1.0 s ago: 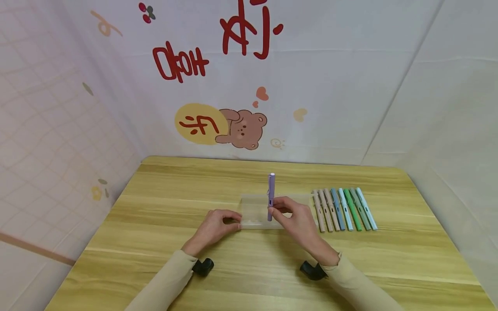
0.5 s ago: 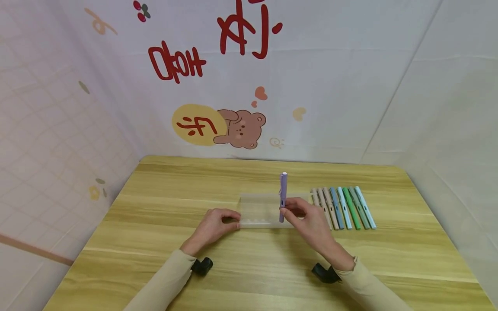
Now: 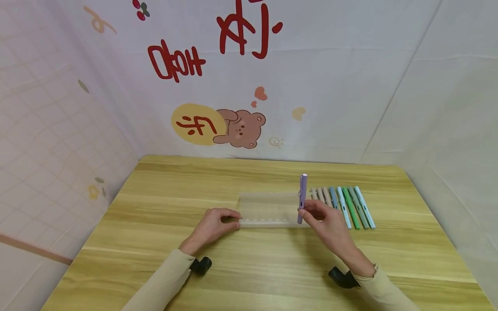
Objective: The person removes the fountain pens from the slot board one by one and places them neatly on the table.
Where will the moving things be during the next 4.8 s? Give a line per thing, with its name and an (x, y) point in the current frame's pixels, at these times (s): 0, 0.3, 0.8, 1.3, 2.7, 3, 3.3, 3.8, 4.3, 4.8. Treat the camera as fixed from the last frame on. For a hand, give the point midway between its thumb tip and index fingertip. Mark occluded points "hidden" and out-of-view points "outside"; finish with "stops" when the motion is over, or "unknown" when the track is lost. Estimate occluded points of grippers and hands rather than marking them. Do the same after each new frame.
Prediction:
purple fountain pen: (302, 199) (311, 200) (326, 202) (341, 200) (379, 204) (377, 209) (373, 209) stops
right hand: (301, 211) (311, 213) (326, 215) (341, 212) (385, 212) (383, 215) (379, 214) stops

